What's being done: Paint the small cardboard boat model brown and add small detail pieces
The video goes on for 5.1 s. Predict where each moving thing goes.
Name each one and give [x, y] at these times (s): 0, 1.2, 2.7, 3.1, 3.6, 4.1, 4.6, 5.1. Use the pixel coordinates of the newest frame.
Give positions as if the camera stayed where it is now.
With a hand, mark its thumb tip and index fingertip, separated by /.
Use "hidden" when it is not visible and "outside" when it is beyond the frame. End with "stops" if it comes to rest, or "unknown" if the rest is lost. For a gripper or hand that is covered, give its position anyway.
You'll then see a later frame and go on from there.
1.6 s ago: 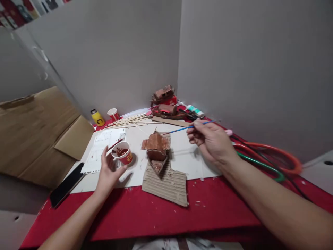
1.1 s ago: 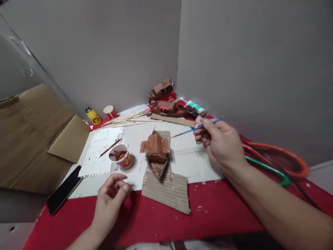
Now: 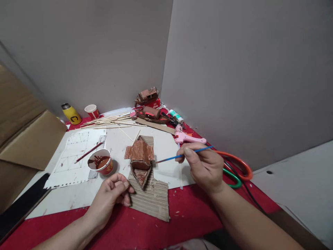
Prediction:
blue paintbrush: [183, 156] [178, 157] [148, 185] [150, 190] [174, 186] [195, 165] [210, 175] [215, 172]
left hand: [131, 180]/[127, 185] [131, 181]/[128, 183] [130, 186]/[128, 186] [130, 187]/[128, 187] [130, 186]/[128, 185] [130, 181]/[128, 179] [135, 172]/[131, 170] [138, 167]/[133, 171]
right hand: [183, 149]/[180, 154] [179, 153]/[172, 157] [151, 190]/[139, 191] [153, 194]/[141, 195] [176, 186]/[166, 185] [201, 160]/[192, 163] [219, 171]/[208, 171] [217, 170]/[210, 169]

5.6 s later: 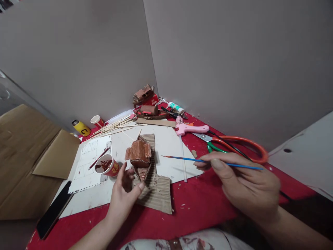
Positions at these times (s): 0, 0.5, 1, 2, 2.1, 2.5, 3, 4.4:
blue paintbrush: [209, 162] [213, 166] [214, 165] [224, 162] [223, 162] [218, 154] [207, 156] [213, 147]
small brown cardboard boat: [140, 158] [140, 158] [137, 157] [137, 159] [137, 159] [135, 158] [135, 167] [122, 170]
left hand: [142, 179]/[127, 162] [150, 175]/[127, 159] [143, 172]/[130, 162] [139, 172]/[129, 163] [137, 171]/[127, 163] [131, 173]/[127, 160] [120, 186]/[124, 166] [100, 192]/[114, 175]
right hand: [207, 161]/[200, 159] [207, 164]/[201, 162] [208, 164]/[203, 163] [218, 161]/[213, 158] [217, 160]/[213, 156] [220, 151]/[211, 152] [224, 149]/[212, 150] [246, 150]/[226, 146]

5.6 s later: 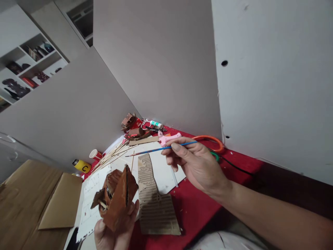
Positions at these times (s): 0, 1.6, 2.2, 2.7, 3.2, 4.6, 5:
blue paintbrush: [161, 149] [106, 182] [104, 185] [106, 178] [104, 176] [95, 184] [97, 180]
small brown cardboard boat: [117, 196] hidden [65, 249] [74, 239] hidden [75, 237] [69, 243]
right hand: [173, 144]/[170, 146] [101, 180]/[108, 184] [101, 183]/[108, 187] [102, 175]/[110, 176] [103, 170]/[108, 171] [95, 178]/[99, 178] [96, 177]/[100, 175]

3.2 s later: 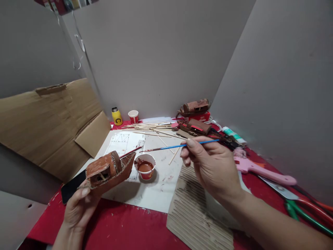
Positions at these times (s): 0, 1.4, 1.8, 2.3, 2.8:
blue paintbrush: [178, 147] [172, 150] [177, 149] [163, 154] [147, 168]
small brown cardboard boat: hidden [105, 172] [102, 175] [88, 177] [91, 184]
right hand: [188, 140]/[185, 145] [184, 146]/[178, 146] [185, 146]/[180, 144] [164, 149]/[164, 154] [150, 162]/[148, 157]

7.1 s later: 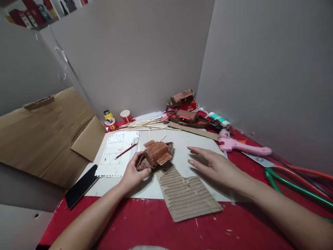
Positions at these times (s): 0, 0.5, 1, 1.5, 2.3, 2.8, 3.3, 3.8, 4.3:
short wooden stick: [151, 138] [151, 138] [151, 138] [151, 138] [151, 138] [151, 138] [150, 138] [146, 125] [197, 170]
left hand: [151, 169]/[147, 153] [143, 180]/[128, 152] [136, 187]/[128, 174] [153, 198]/[148, 185] [156, 204]/[155, 190] [124, 147]/[125, 164] [155, 130]/[153, 128] [150, 120]/[150, 120] [210, 160]/[189, 155]

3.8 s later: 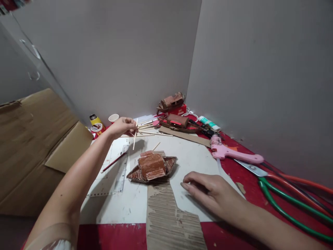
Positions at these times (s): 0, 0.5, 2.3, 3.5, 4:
short wooden stick: [135, 134] [202, 207] [198, 188] [215, 172] [189, 237]
left hand: [140, 128]/[140, 128] [213, 195]/[185, 180] outside unknown
right hand: [184, 184]/[185, 189] [199, 199]/[187, 200] [194, 186]/[195, 189] [208, 168]/[204, 173] [191, 236]/[185, 242]

